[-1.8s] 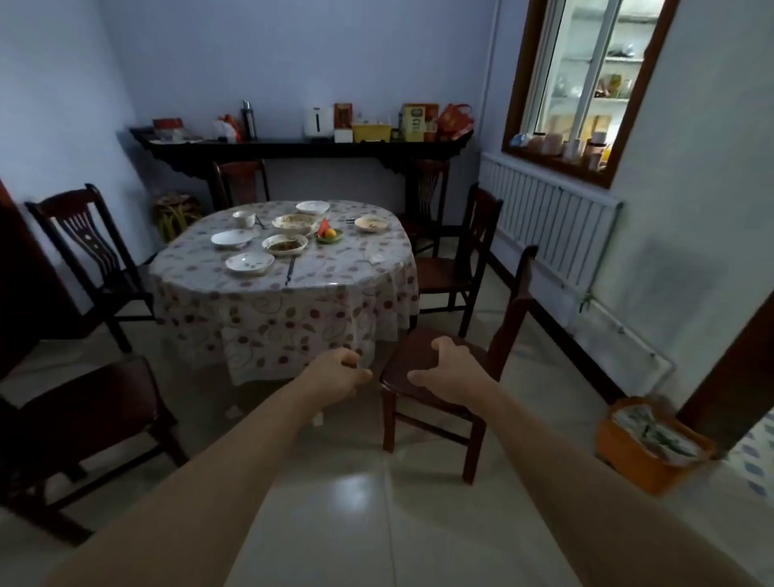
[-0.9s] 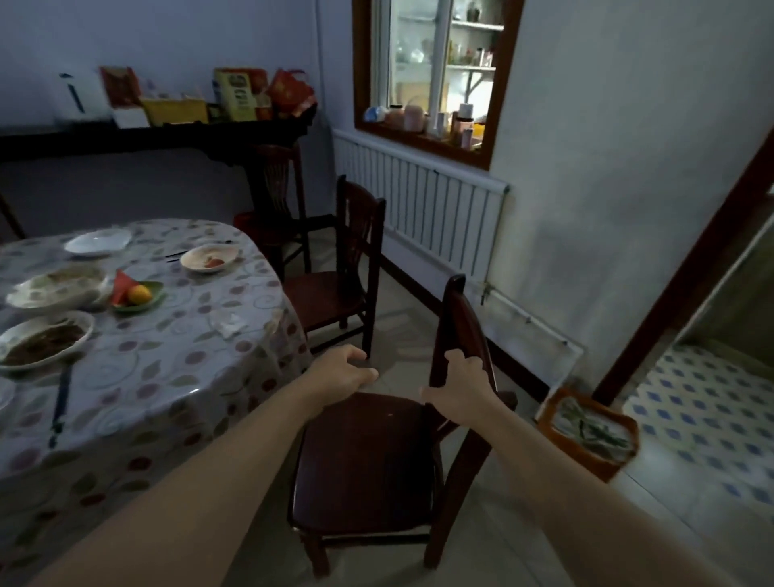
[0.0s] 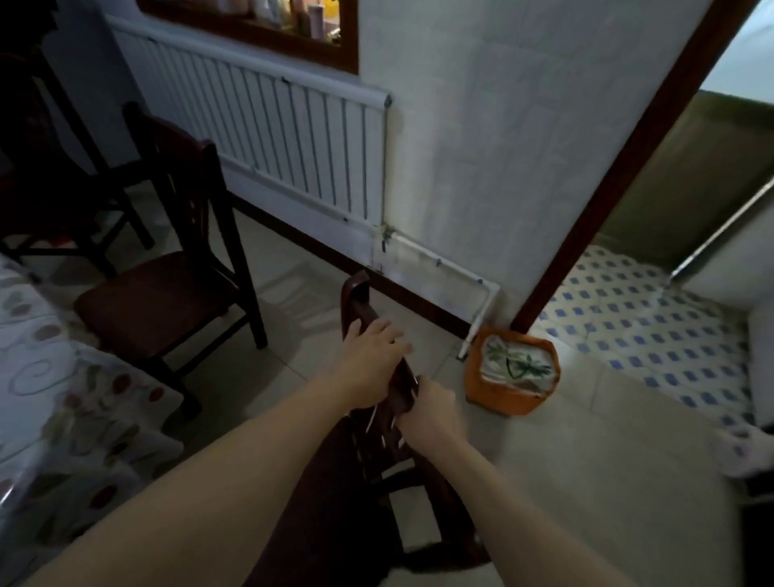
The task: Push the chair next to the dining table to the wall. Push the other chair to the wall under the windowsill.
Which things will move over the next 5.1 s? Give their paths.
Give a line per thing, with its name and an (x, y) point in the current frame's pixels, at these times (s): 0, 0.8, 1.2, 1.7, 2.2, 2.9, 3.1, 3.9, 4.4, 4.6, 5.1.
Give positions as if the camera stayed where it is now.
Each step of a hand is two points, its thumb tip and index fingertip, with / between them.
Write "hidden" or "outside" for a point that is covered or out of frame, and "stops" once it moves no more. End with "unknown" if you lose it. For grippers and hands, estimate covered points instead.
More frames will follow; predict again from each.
dark red wooden chair: (369, 478) (322, 412) (347, 341) (404, 283) (422, 252) (431, 240) (434, 235) (436, 229) stops
left hand: (384, 378)/(410, 344) (297, 309)/(312, 302) (337, 231)/(356, 221) (402, 174)/(409, 171) (429, 152)/(428, 150) (444, 147)/(450, 146) (448, 144)/(460, 138) (425, 144)/(436, 124) (355, 145)/(350, 120) (306, 150)/(295, 126) (170, 171)/(155, 145)
right hand: (399, 402)/(407, 399) (314, 336)/(325, 319) (357, 250)/(366, 236) (425, 187)/(426, 177) (446, 164)/(446, 156) (473, 156)/(481, 152) (477, 155)/(485, 152) (458, 167)/(471, 141) (393, 169)/(387, 139) (350, 176)/(341, 148) (231, 189)/(214, 153)

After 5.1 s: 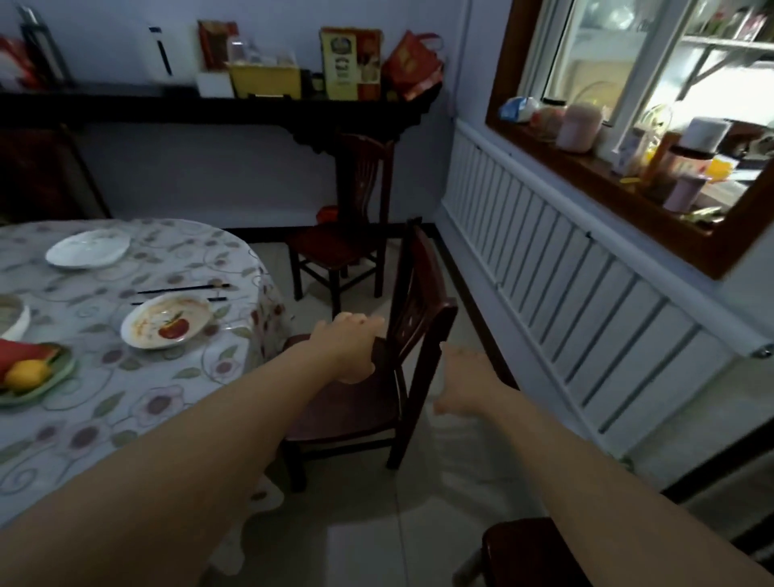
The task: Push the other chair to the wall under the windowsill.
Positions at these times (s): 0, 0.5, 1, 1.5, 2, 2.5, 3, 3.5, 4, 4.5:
dark red wooden chair: (377, 387) (377, 387) (377, 387) (394, 386) (401, 376) (467, 372) (510, 380) (516, 390) (516, 397) (487, 445)
left hand: (372, 363)/(381, 318) (351, 310)/(362, 269) (396, 266)/(417, 237) (430, 258)/(438, 259) (435, 246)/(437, 248) (504, 239)/(504, 241) (583, 249)/(587, 254) (606, 262)/(621, 267) (607, 268)/(626, 266) (561, 263)/(593, 252)
right hand: (427, 412)/(440, 343) (391, 323)/(408, 278) (420, 281)/(440, 247) (428, 276)/(439, 272) (431, 268)/(442, 261) (504, 262)/(516, 253) (599, 277)/(608, 268) (626, 294)/(643, 278) (614, 300)/(640, 288) (584, 285)/(612, 260)

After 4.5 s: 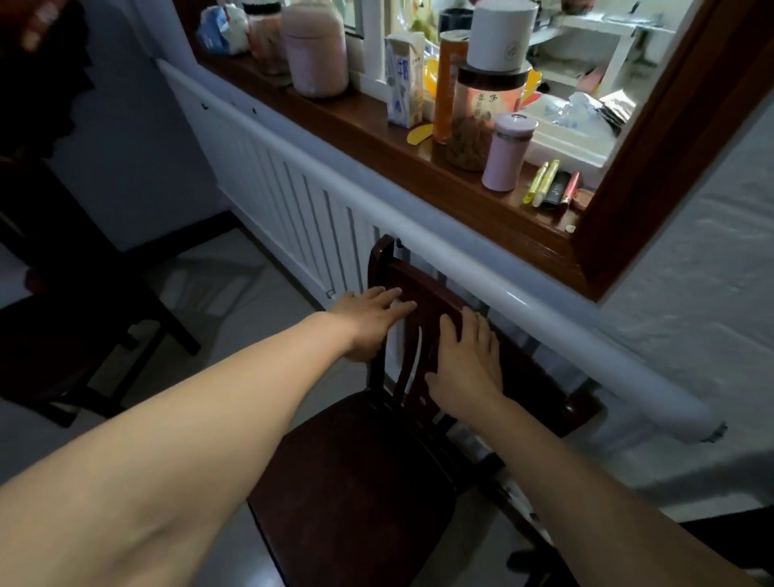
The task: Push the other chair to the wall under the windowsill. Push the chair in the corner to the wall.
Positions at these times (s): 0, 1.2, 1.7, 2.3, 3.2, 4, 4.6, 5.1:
dark red wooden chair: (60, 315) (60, 315) (60, 315) (60, 315) (60, 315) (80, 302) (116, 292) (206, 283)
left hand: (376, 339)/(415, 295) outside outside outside outside outside outside (80, 147)/(87, 150)
right hand: (424, 373)/(446, 306) outside outside outside outside outside outside (80, 162)/(92, 151)

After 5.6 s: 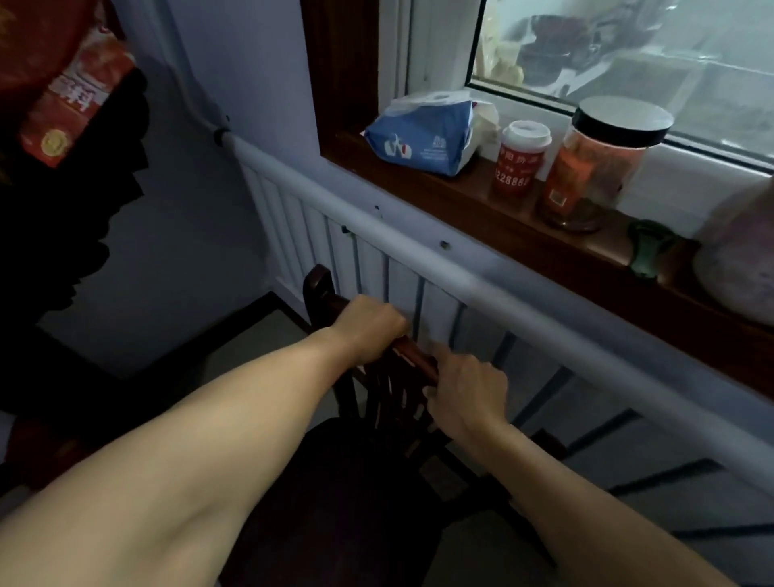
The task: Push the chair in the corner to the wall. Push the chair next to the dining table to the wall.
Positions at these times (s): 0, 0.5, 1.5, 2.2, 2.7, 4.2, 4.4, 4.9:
dark red wooden chair: (381, 454) (399, 434) (402, 439) (402, 439) (402, 439) hidden hidden hidden
left hand: (388, 325)/(389, 330) (423, 289)/(424, 296) (327, 403)/(350, 334) outside outside unknown
right hand: (423, 374)/(430, 342) (457, 337)/(474, 303) (377, 411)/(388, 345) outside outside unknown

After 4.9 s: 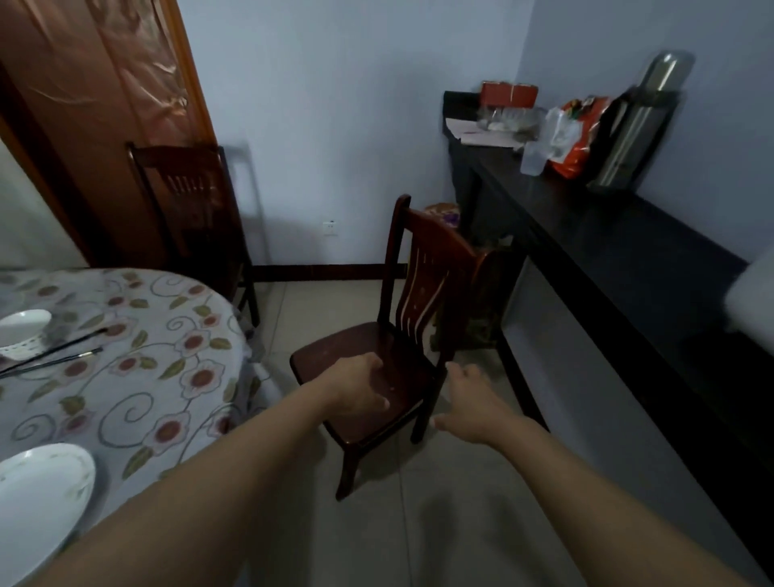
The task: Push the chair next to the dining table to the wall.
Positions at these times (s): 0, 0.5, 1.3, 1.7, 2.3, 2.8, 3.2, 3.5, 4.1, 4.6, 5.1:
dark red wooden chair: (399, 351) (399, 351) (407, 342) (401, 338) (357, 293) (358, 248) (359, 225) (360, 215) (367, 213) stops
left hand: (388, 402)/(378, 358) (396, 284)/(397, 263) (430, 235)/(440, 217) (424, 226)/(429, 223) (349, 192)/(353, 189) (346, 157)/(347, 155) (347, 145)/(348, 143) (350, 139)/(352, 137) (359, 141)/(360, 140) stops
right hand: (426, 417)/(444, 364) (424, 289)/(441, 255) (444, 242)/(448, 229) (432, 233)/(435, 227) (370, 195)/(367, 188) (366, 158)/(359, 149) (365, 148)/(358, 141) (365, 141)/(358, 136) (373, 138)/(369, 138) stops

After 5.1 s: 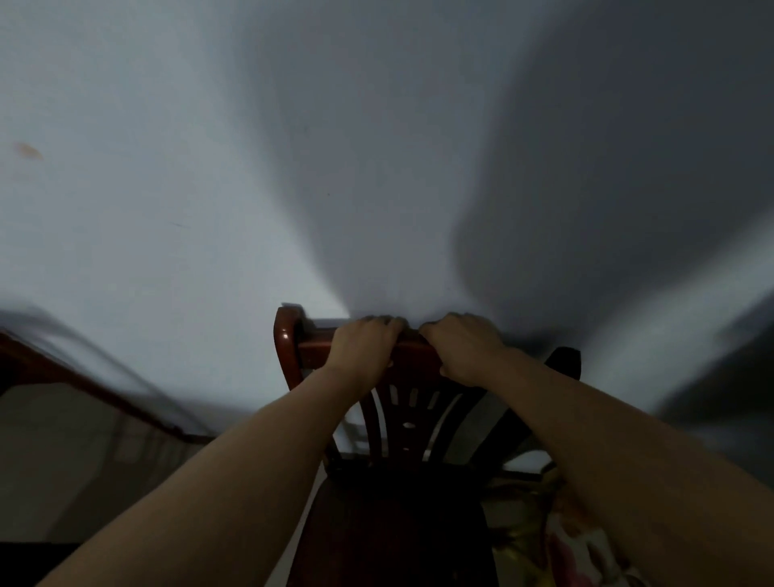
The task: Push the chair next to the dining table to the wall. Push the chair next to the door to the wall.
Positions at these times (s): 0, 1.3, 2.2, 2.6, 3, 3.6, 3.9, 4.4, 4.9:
dark red wooden chair: (405, 478) (341, 433) stops
dark wooden chair with seat sticker: (27, 563) (27, 563) (27, 563) (27, 563) outside outside outside (65, 537) (162, 477)
left hand: (388, 350)/(404, 317) (261, 431)/(273, 355) outside outside outside outside outside outside outside
right hand: (442, 358)/(428, 338) (315, 442)/(304, 358) outside outside outside outside outside outside outside

